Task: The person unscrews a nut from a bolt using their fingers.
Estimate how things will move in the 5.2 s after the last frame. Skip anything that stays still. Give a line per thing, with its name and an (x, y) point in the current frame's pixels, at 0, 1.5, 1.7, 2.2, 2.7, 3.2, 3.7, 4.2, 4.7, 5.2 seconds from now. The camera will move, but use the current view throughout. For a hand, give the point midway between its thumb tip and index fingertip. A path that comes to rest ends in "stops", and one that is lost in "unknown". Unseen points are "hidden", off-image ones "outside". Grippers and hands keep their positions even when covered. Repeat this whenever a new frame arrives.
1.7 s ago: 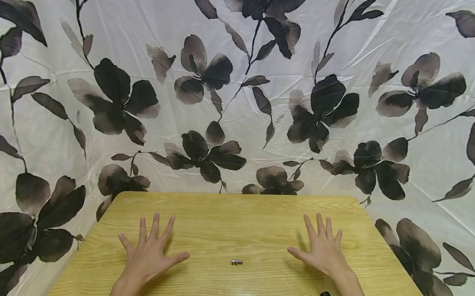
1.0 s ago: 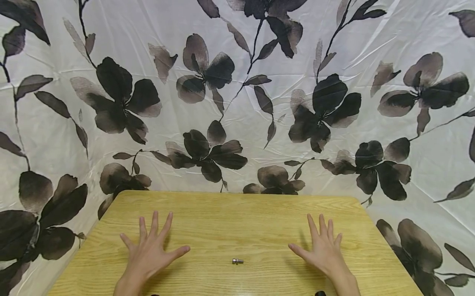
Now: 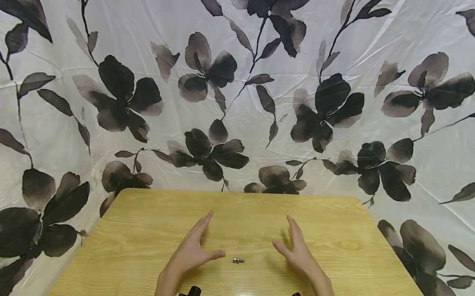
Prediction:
silver metal bolt: (238, 261) (238, 261) (238, 261) (239, 260) (238, 261) (239, 255) (240, 236) stops
small silver nut: (237, 261) (237, 261) (237, 261) (238, 260) (238, 261) (239, 255) (240, 236) stops
left hand: (213, 229) (229, 253) (230, 256) (230, 259) (230, 259) (232, 253) (231, 236) stops
right hand: (274, 226) (239, 249) (238, 254) (236, 258) (235, 259) (235, 254) (237, 235) stops

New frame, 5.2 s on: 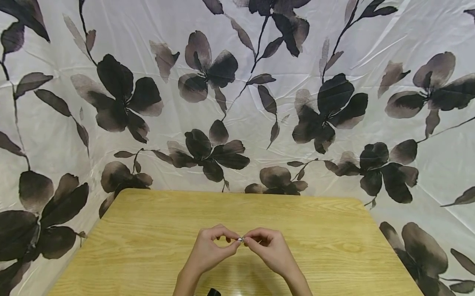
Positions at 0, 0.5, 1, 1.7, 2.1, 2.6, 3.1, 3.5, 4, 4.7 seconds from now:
right hand: (237, 237) (237, 239) (239, 235) (239, 238) (238, 238) (240, 233) (240, 236) (239, 236) (238, 237) (244, 223)

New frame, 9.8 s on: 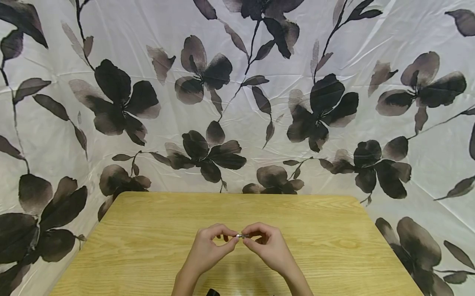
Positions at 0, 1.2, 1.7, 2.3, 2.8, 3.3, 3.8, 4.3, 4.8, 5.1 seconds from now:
right hand: (236, 233) (235, 233) (234, 234) (234, 233) (235, 235) (238, 231) (235, 234) (235, 234) (236, 234) (240, 224)

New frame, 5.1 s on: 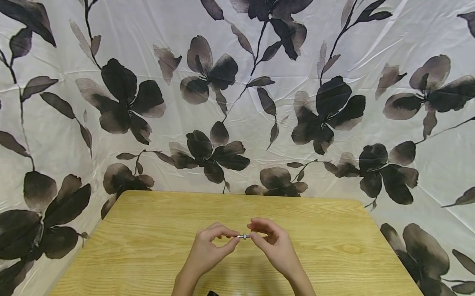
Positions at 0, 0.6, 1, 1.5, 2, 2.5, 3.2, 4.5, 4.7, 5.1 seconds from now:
right hand: (243, 226) (240, 234) (240, 234) (239, 236) (248, 220) (241, 231) (240, 235) stops

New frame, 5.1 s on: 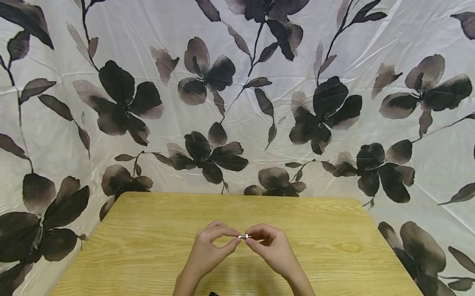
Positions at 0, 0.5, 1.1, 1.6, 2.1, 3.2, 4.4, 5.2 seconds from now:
left hand: (233, 236) (233, 236) (233, 236) (232, 234) (233, 234) (232, 241) (229, 243) (226, 243)
right hand: (238, 235) (241, 229) (239, 234) (244, 224) (241, 230) (238, 238) (235, 239) (238, 232)

